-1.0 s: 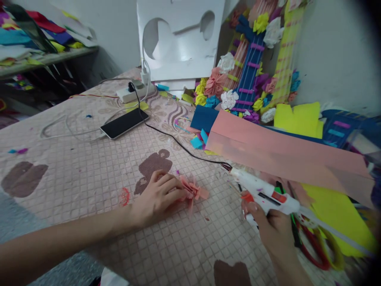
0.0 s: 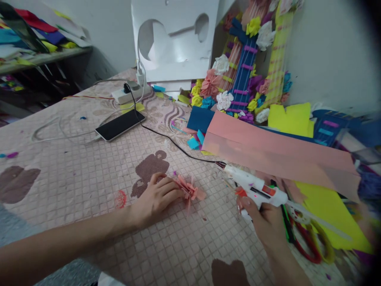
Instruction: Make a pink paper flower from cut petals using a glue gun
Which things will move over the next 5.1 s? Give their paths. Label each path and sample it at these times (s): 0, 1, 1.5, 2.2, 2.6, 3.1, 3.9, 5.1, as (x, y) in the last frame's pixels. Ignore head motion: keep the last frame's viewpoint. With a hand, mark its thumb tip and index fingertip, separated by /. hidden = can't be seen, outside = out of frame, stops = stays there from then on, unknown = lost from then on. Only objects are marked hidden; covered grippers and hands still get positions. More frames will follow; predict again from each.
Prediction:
white hot glue gun: (255, 188) (168, 112) stops
left hand: (178, 197)/(187, 198) (179, 198)/(185, 200) (178, 197)/(185, 199) (178, 196)/(181, 198) (178, 197)/(183, 198) (178, 198)/(182, 199) (178, 197)/(184, 197) (164, 180)/(173, 177)
right hand: (241, 197)/(238, 195) (166, 122)/(166, 119) (177, 130)/(178, 120) (224, 201)/(218, 196) (219, 203)/(213, 199) (216, 202)/(210, 199) (216, 204)/(209, 200) (241, 200)/(241, 199)

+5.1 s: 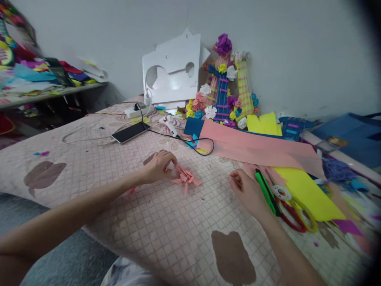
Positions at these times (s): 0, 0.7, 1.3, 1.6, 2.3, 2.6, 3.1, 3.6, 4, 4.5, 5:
thin wooden stick: hidden (206, 184) (193, 190) (192, 191) (190, 191) (189, 191) hidden hidden hidden hidden hidden
left hand: (167, 169)/(175, 165) (177, 177)/(174, 174) (179, 179)/(177, 179) (179, 190)/(182, 185) (183, 189)/(185, 187) (180, 187)/(184, 188) (183, 190)/(186, 190) (183, 192)/(187, 191) (182, 193)/(187, 192) stops
right hand: (231, 179)/(231, 179) (214, 189)/(208, 187) (203, 195)/(195, 191) (202, 195)/(195, 192) (197, 194)/(190, 187) (197, 194)/(189, 185) (187, 195)/(187, 190) stops

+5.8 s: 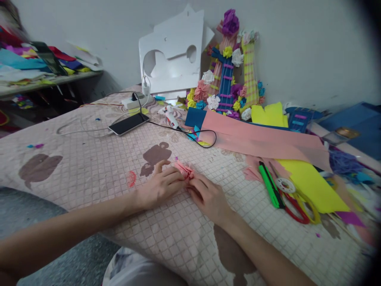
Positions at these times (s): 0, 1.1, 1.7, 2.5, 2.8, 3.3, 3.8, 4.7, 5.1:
pink paper flower in progress: (186, 172) (187, 175) (188, 177) (188, 179) (187, 179) (188, 182) (188, 183) stops
right hand: (191, 189)/(187, 184) (187, 192)/(189, 195) (187, 194)/(189, 199) (190, 191)/(190, 190) stops

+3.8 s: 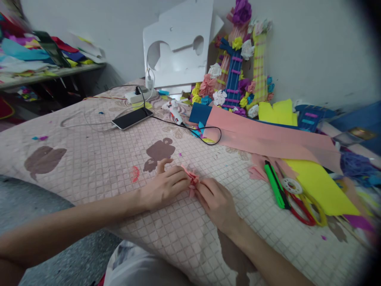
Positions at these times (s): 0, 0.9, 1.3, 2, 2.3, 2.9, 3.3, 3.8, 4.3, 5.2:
white hot glue gun: (174, 110) (174, 110) (174, 110) (174, 110) (174, 110) (174, 110) (174, 110) (174, 110) (174, 110) (190, 95)
pink paper flower in progress: (192, 180) (192, 181) (191, 182) (191, 182) (191, 183) (189, 183) (190, 185) (193, 185) (186, 177) (176, 169)
thin wooden stick: hidden hidden hidden (222, 193) hidden hidden hidden (204, 195) (241, 175) (226, 166)
left hand: (186, 184)/(190, 185) (186, 183)/(189, 184) (185, 184)/(189, 185) (185, 183)/(189, 184) (186, 185)/(188, 184) (185, 185)/(186, 188) (186, 186)/(185, 189) (186, 187)/(187, 188) (179, 179)/(183, 180) (168, 173)/(169, 178)
right hand: (197, 190)/(194, 186) (198, 190)/(194, 187) (196, 191)/(195, 187) (190, 202)/(191, 204) (196, 192)/(196, 189) (196, 191)/(191, 187) (196, 194)/(193, 188) (215, 200)/(211, 200) (243, 175)/(242, 171) (190, 103)/(187, 116)

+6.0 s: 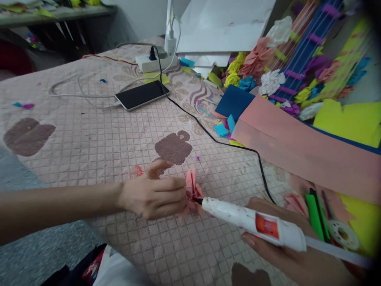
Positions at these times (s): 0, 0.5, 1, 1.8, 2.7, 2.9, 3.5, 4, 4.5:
white hot glue gun: (253, 222) (286, 174) (278, 194) (264, 230) (240, 222) (241, 223) (248, 231) (267, 221) (231, 131)
pink paper flower in progress: (193, 193) (194, 193) (194, 193) (194, 193) (193, 192) (193, 192) (194, 194) (197, 194) (202, 191)
left hand: (180, 201)/(181, 203) (179, 201)/(178, 205) (181, 203)/(179, 204) (183, 202)/(181, 204) (182, 203)/(181, 204) (183, 203)/(182, 203) (184, 202)/(183, 203) (189, 197)/(189, 199) (199, 198)/(191, 198)
right hand: (243, 233)/(254, 239) (270, 194)/(269, 204) unknown

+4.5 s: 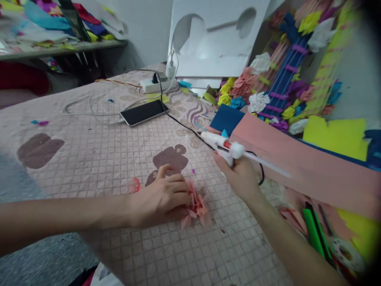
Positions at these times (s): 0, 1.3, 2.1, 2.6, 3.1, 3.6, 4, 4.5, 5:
white hot glue gun: (221, 146) (205, 120) stops
pink paper flower in progress: (196, 204) (200, 207) (201, 205) (200, 205) (199, 207) (201, 209) (200, 210) (199, 212) (204, 204)
left hand: (192, 211)/(185, 211) (193, 214)/(189, 212) (193, 209)/(198, 199) (191, 206)/(198, 194) (191, 212)/(198, 195) (192, 207)/(197, 191) (189, 183)/(194, 176) (191, 214)/(193, 204) (192, 210)/(188, 206)
right hand: (217, 156)/(216, 159) (201, 213)/(206, 186) (200, 213)/(204, 186) (201, 214)/(204, 187) (232, 224)/(233, 201) (241, 229)/(233, 222) (240, 212)/(235, 206) (239, 214)/(232, 207) (244, 213)/(238, 204)

